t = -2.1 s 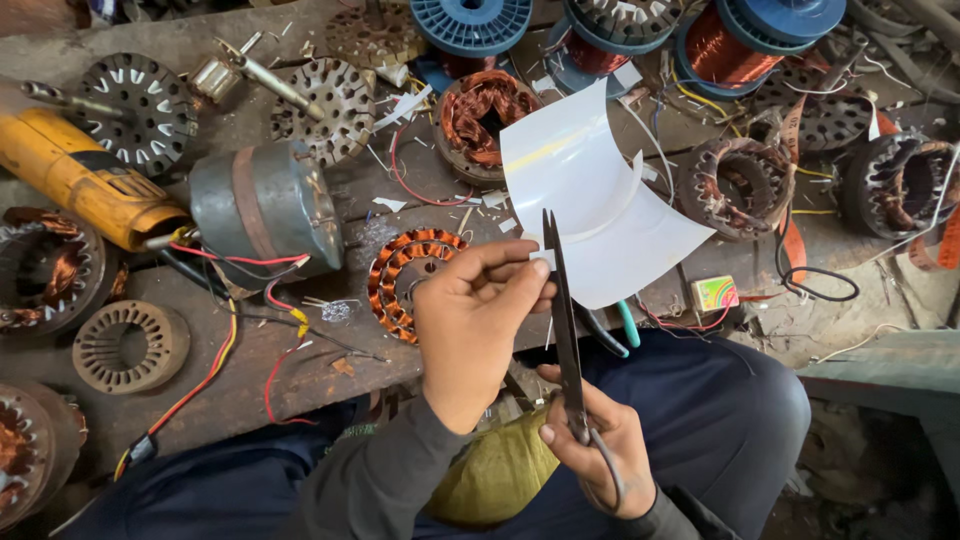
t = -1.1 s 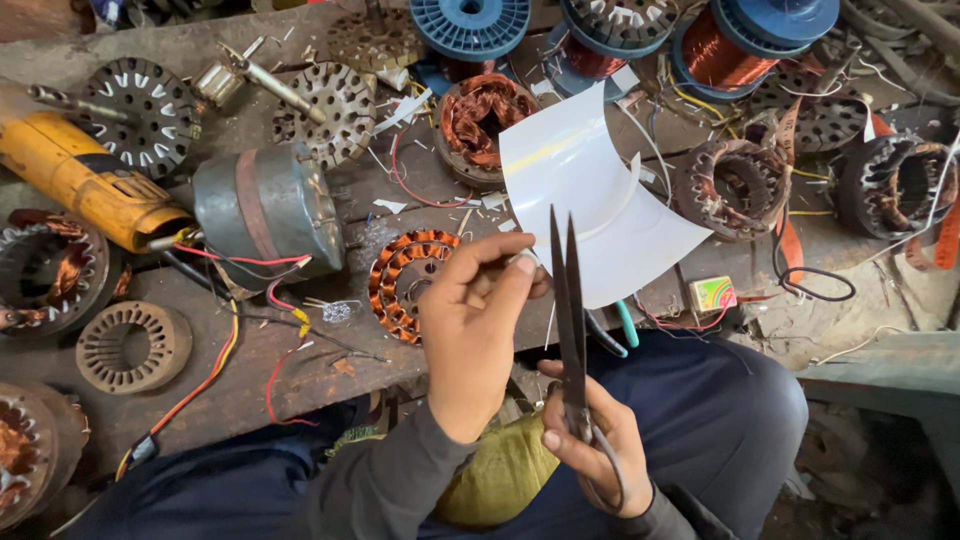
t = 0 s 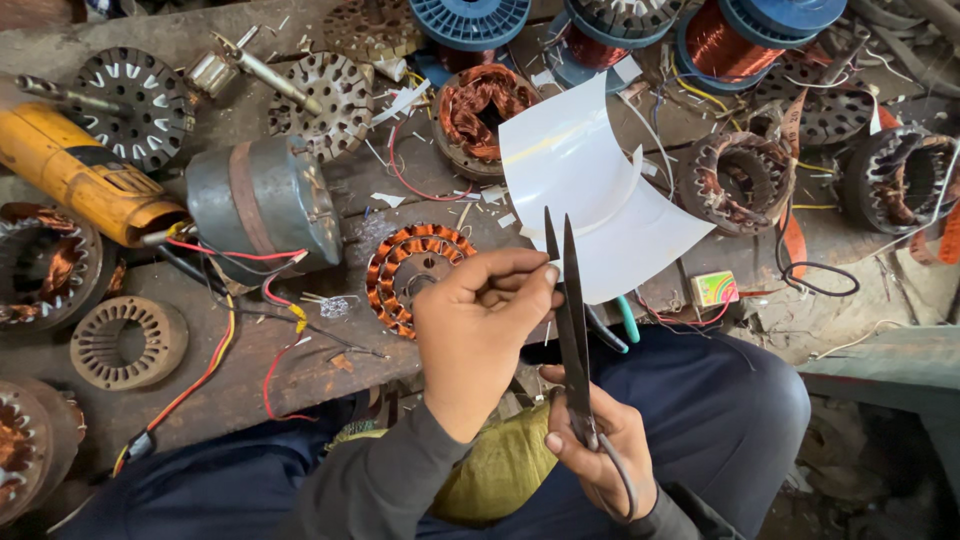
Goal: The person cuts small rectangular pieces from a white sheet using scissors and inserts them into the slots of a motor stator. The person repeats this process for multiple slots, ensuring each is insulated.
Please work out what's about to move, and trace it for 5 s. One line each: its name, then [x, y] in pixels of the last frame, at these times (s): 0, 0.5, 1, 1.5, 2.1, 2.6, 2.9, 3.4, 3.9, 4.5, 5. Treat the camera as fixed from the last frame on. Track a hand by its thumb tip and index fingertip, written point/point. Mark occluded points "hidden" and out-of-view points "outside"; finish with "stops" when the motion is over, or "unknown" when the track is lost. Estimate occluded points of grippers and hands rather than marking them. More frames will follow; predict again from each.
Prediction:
large metal scissors: [574, 351] [570, 353] [613, 278] [588, 217] stops
small white insulation piece: [554, 270] [555, 275] [506, 276] [347, 311] [422, 332] [477, 391] [464, 404] [474, 443] [477, 433] [479, 422] [514, 363]
left hand: [545, 277]/[542, 259] [545, 282]/[542, 264] [511, 285]/[506, 247] [326, 319]/[328, 301] [402, 337]/[408, 328] [466, 396]/[473, 379] [453, 400]/[450, 395] [469, 432]/[469, 425] [490, 430]/[469, 388] [466, 415]/[458, 413] [468, 422]/[456, 410]
right hand: [547, 440]/[545, 373] [545, 439]/[543, 379] [577, 390]/[599, 314] [571, 260]/[617, 252] [520, 312]/[516, 286] [477, 394]/[484, 388] [468, 422]/[474, 394] [480, 461]/[492, 429] [494, 418]/[481, 395] [487, 431]/[488, 402] [483, 443]/[488, 412]

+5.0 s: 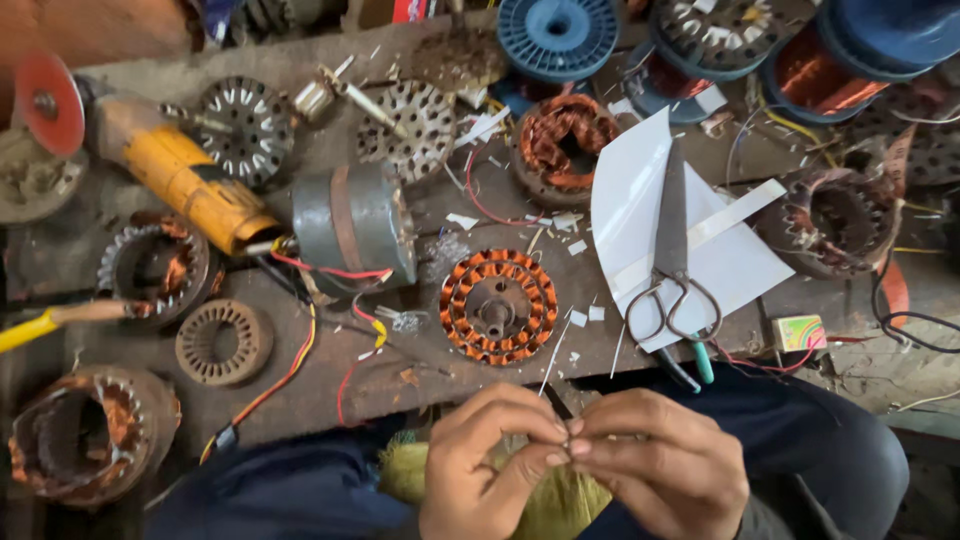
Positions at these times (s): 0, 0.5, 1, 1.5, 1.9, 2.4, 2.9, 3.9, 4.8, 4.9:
copper-wound stator with shaft: [498, 306] [509, 305] [553, 317] [550, 331] stops
small white insulation piece: [604, 390] [631, 344] [634, 342] [571, 354] [578, 347] [564, 356] [564, 360] [571, 349] stops
left hand: [565, 447]/[552, 433] [478, 288]/[463, 240] [542, 326]/[533, 285] [529, 348]/[528, 313] [534, 358]/[538, 321] [526, 370]/[540, 345] [526, 363]/[540, 356] [524, 369]/[546, 356] [533, 380]/[556, 351] [537, 381]/[558, 349]
right hand: [577, 469]/[586, 440] [644, 355]/[645, 328] [635, 348]/[643, 333] [582, 357]/[594, 346] [586, 365]/[587, 349] [579, 379]/[578, 357] [581, 384]/[580, 366] [581, 363]/[585, 348] stops

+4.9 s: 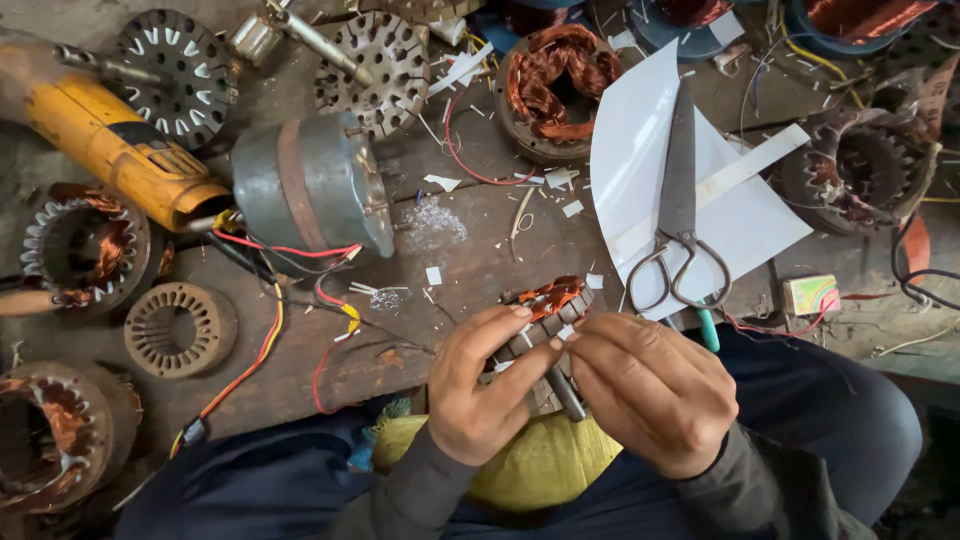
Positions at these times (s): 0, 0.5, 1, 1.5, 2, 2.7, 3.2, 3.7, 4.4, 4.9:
copper-wound stator with shaft: [543, 318] [546, 315] [551, 318] [552, 311] [549, 309] [548, 300] [526, 309] [523, 308] [526, 308] [520, 317]
small white insulation piece: [566, 333] [572, 325] [578, 328] [581, 318] [572, 318] [572, 304] [535, 314] [536, 321] stops
left hand: [526, 370]/[550, 339] [531, 363]/[555, 336] [559, 350]/[565, 340] [560, 345]/[564, 328] [549, 340]/[557, 327] [524, 332]/[554, 309] [529, 329]/[508, 298] [531, 332]/[512, 304] [533, 328]/[515, 307] [531, 333]/[508, 295]
right hand: [581, 351]/[584, 333] [583, 351]/[588, 328] [599, 357]/[591, 328] [613, 345]/[591, 312] [589, 332]/[589, 314] [598, 328]/[584, 302] [554, 329]/[558, 295] [549, 332]/[563, 306] [552, 323]/[567, 309] [550, 336]/[570, 311]

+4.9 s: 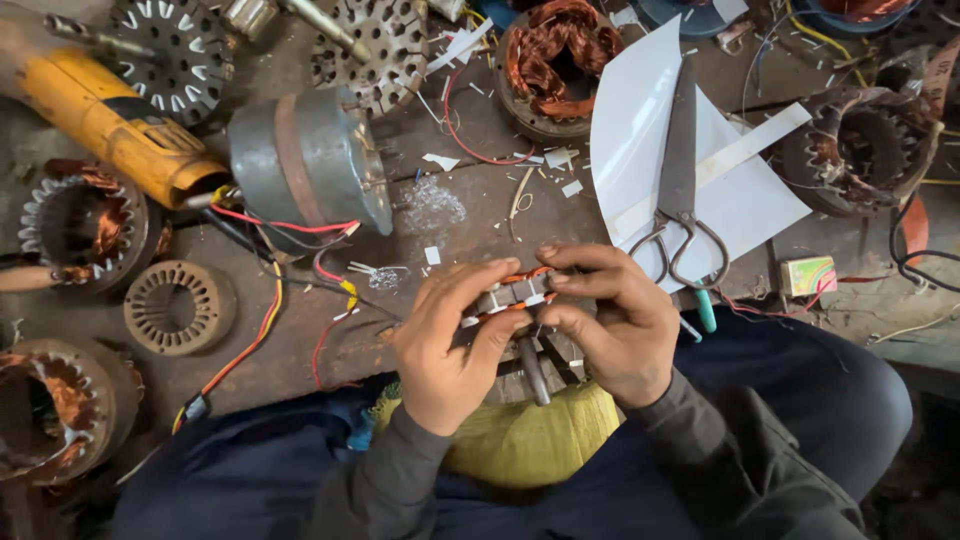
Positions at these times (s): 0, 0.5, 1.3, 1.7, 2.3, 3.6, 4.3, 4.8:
copper-wound stator with shaft: [513, 294] [510, 306] [515, 307] [513, 325] [508, 329] [494, 320] [496, 322] [502, 327]
left hand: [524, 309]/[501, 271] [528, 322]/[507, 283] [535, 326]/[512, 293] [532, 378]/[515, 335] [527, 391]/[505, 350] [514, 341]/[480, 293] [506, 338]/[486, 319] [514, 352]/[494, 321]
right hand: [542, 313]/[562, 288] [535, 304]/[571, 308] [546, 302]/[576, 308] [551, 367]/[579, 333] [544, 383]/[569, 346] [531, 339]/[539, 311] [527, 356]/[534, 318] [531, 358]/[540, 324]

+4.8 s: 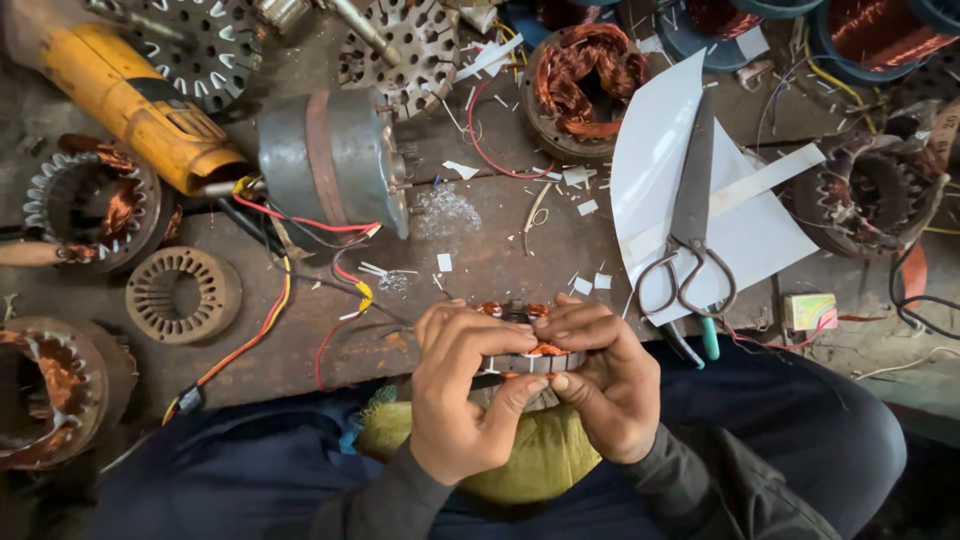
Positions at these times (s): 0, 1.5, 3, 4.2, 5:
copper-wound stator with shaft: [525, 345] [523, 333] [534, 353] [538, 367] [546, 358]
left hand: [539, 373]/[521, 340] [526, 350]/[500, 311] [562, 389]/[556, 329] [561, 400]/[555, 339] [564, 404]/[560, 339]
right hand: [549, 377]/[561, 343] [538, 359]/[560, 306] [570, 355]/[574, 338] [569, 366]/[577, 353] [573, 369]/[581, 355]

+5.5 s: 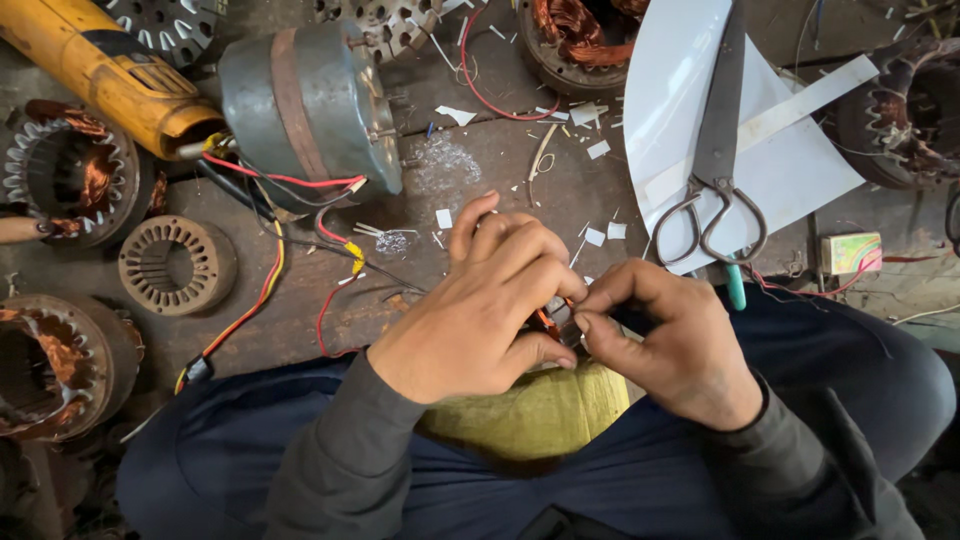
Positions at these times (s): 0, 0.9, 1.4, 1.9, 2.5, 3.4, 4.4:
copper-wound stator with shaft: [550, 320] [543, 305] [531, 290] [540, 275] [525, 266] [528, 251] [522, 237]
left hand: [576, 366]/[571, 298] [576, 348]/[570, 275] [537, 329]/[568, 245] [535, 299]/[536, 241] [534, 296]/[544, 224] [531, 269]/[515, 259] [507, 215]/[496, 189]
right hand: [584, 324]/[596, 310] [579, 322]/[583, 301] [552, 341]/[568, 282] [585, 286]/[597, 261] [558, 274]/[568, 264] [566, 271]/[569, 261] [619, 263]/[634, 234]

